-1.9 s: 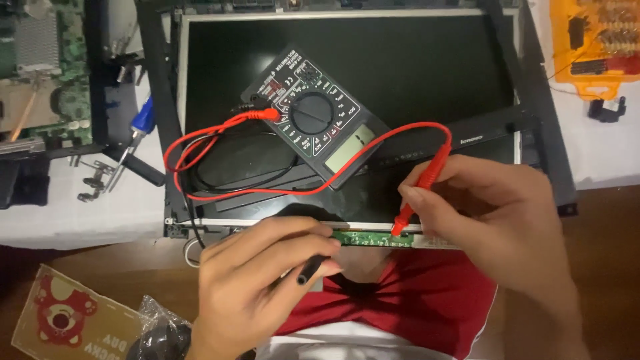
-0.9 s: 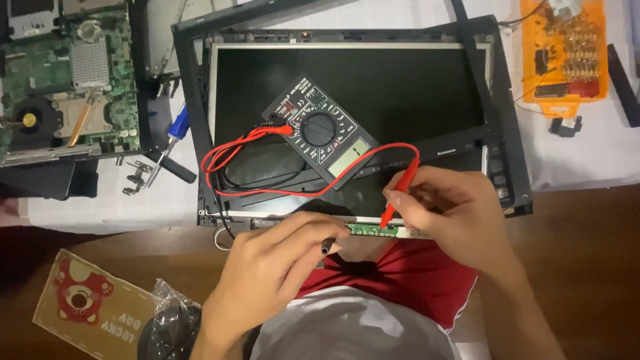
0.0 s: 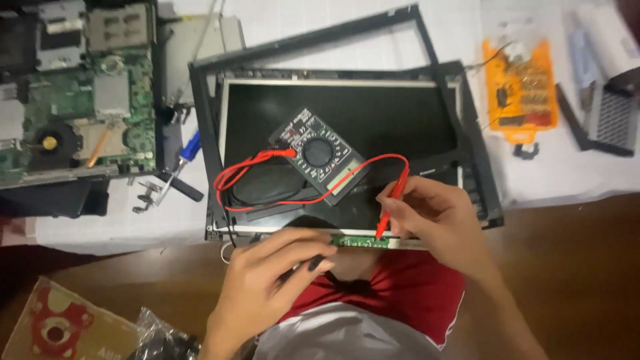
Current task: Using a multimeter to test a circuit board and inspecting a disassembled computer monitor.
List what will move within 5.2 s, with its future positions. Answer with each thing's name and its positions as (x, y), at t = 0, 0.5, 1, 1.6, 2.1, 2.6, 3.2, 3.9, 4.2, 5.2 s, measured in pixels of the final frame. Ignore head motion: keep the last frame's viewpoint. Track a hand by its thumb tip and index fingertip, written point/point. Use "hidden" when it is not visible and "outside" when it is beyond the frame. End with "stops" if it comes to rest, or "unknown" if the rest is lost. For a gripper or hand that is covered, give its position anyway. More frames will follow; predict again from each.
red test probe: (393, 202) (286, 236) (318, 190) (246, 132) (274, 125) (273, 119) (270, 116) (281, 111) (280, 111) (240, 100)
black test probe: (316, 262) (243, 239) (252, 165) (233, 161) (270, 132) (272, 128) (270, 127) (277, 123) (275, 123) hidden
left hand: (325, 261)/(333, 254) (267, 249)/(252, 215) (265, 173)/(278, 147) (269, 164)/(264, 112) (293, 149)/(298, 132) (289, 147)/(299, 132) (289, 146)/(298, 128) (296, 146)/(303, 125) (292, 146)/(300, 124) (244, 132)/(259, 108)
right hand: (384, 203)/(381, 210) (289, 242)/(284, 231) (325, 175)/(329, 189) (287, 155)/(301, 142) (315, 155)/(320, 159) (321, 151)/(313, 154) (316, 154)/(324, 124) (324, 158)/(316, 108) (319, 155)/(319, 121) (301, 181)/(337, 114)

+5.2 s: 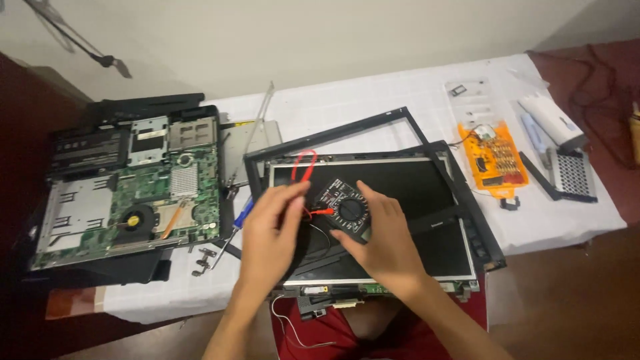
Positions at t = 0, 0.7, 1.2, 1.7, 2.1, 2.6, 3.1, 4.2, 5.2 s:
black digital multimeter: (350, 212) (585, 107) outside outside (636, 90) stops
red test probe: (305, 180) (623, 25) (629, 54) (630, 62) outside (620, 52) stops
black plastic screen bezel: (347, 195) (347, 195) (347, 195) (347, 195) (347, 195) (347, 195) (356, 185) (377, 220) (361, 189)
left hand: (299, 200)/(309, 183) (560, 55)/(584, 41) (595, 113)/(635, 97) (597, 84)/(606, 79) outside (315, 172)/(315, 150) (288, 220)/(261, 186) (295, 234)/(292, 208) (272, 219)/(249, 189)
right hand: (336, 236)/(360, 183) (518, 138)/(577, 85) (601, 117)/outside (608, 108)/outside outside (528, 213)/(517, 203) (461, 231)/(472, 206) (490, 273)/(493, 237) (522, 260)/(536, 230)

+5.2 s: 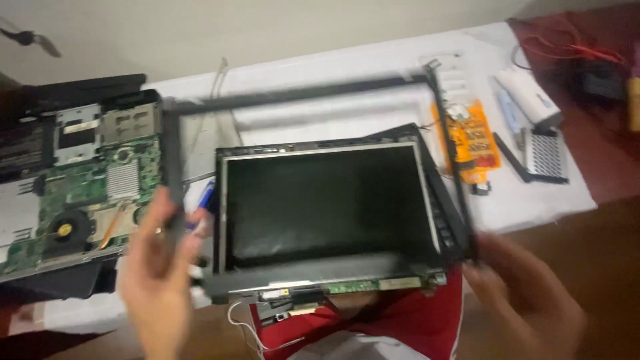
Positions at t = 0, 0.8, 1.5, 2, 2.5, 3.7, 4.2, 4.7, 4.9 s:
black plastic screen bezel: (315, 185) (213, 128) stops
laptop LCD screen assembly: (328, 212) (326, 207) (324, 199) stops
narrow green circuit board: (375, 285) (375, 285) (347, 270) (355, 266) (385, 262) (403, 259) (405, 260) (423, 260) (428, 257)
left hand: (194, 239)/(165, 205) (245, 254)/(249, 239) (304, 283)/(306, 271) (304, 287)/(306, 276) (325, 275)/(348, 272) (363, 274)/(388, 262) (369, 275)/(389, 263) (397, 269)/(417, 250) (400, 266)/(421, 253)
right hand: (466, 272)/(482, 237) (391, 283)/(385, 268) (361, 274)/(360, 271) (382, 280)/(376, 262) (427, 280)/(432, 247) (414, 291)/(431, 255) (423, 293)/(435, 253) (414, 292)/(428, 253) (420, 294)/(431, 254)

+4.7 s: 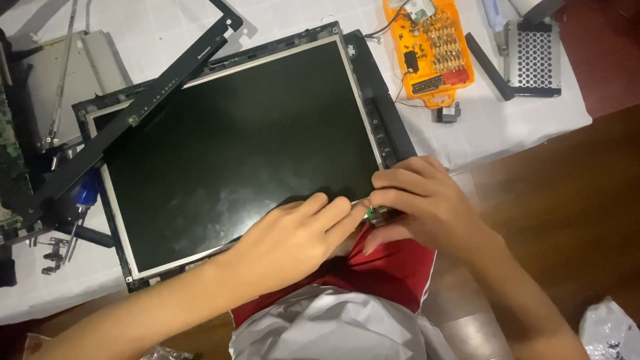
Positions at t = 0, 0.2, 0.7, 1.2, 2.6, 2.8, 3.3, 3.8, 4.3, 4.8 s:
narrow green circuit board: (364, 215) (367, 212) (368, 211) (355, 214) (355, 214) (357, 214) (329, 222) (321, 224) (310, 227) (326, 226)
left hand: (337, 226)/(359, 203) (339, 225)/(363, 206) (335, 222)/(363, 204) (333, 233)/(346, 215) (334, 233)/(345, 217) (334, 237)/(343, 220) (299, 288)/(315, 260) (282, 275)/(285, 247) (281, 281)/(295, 243) (301, 256)/(312, 232)
right hand: (362, 249)/(374, 203) (366, 252)/(377, 204) (374, 253)/(380, 202) (368, 264)/(385, 207) (387, 210)/(377, 204) (371, 245)/(377, 207) (373, 228)/(356, 220) (362, 224)/(356, 213) (343, 227)/(334, 219) (440, 52)/(437, 53)

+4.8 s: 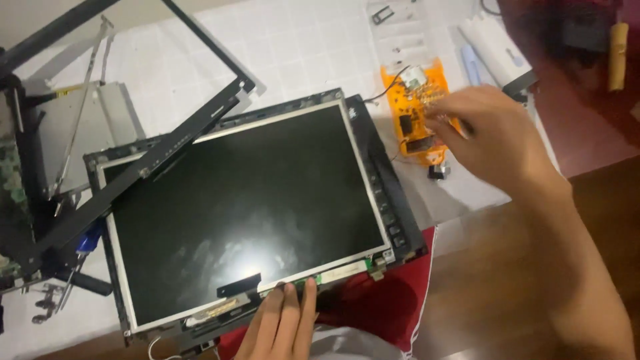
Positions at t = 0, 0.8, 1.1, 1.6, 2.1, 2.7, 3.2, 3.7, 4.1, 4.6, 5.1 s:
narrow green circuit board: (325, 276) (319, 278) (326, 274) (314, 283) (273, 294) hidden hidden hidden hidden (274, 295) (282, 291)
left hand: (301, 308)/(313, 284) (321, 321)/(311, 286) (319, 328)/(297, 302) (294, 327)/(299, 287) (292, 337)/(293, 296) (297, 334)/(300, 302) (294, 336)/(299, 304) (294, 331)/(297, 302) (292, 331)/(297, 298) (309, 353)/(282, 315) (215, 321)/(239, 291)
right hand: (433, 122)/(429, 121) (423, 91)/(414, 94) (410, 99)/(410, 99) (401, 91)/(409, 93) (288, 302)/(258, 293) (287, 311)/(257, 304) (284, 311)/(251, 309) (287, 302)/(254, 301) (287, 300)/(247, 302) (311, 303)/(288, 297) (309, 299)/(286, 293)

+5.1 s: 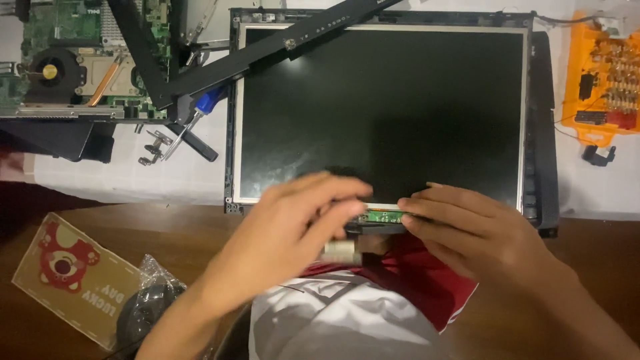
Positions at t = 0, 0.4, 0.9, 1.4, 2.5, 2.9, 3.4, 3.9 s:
left hand: (354, 210)/(370, 195) (359, 225)/(381, 209) (353, 214)/(360, 210) (352, 212)/(358, 206) (347, 212)/(357, 212) (349, 208)/(355, 207) (360, 211)/(364, 207) (364, 210)/(373, 211)
right hand: (418, 235)/(405, 218) (416, 237)/(405, 219) (416, 237)/(408, 218) (417, 242)/(408, 218) (387, 251)/(380, 217) (397, 246)/(388, 219) (398, 237)/(387, 218) (397, 247)/(389, 218)

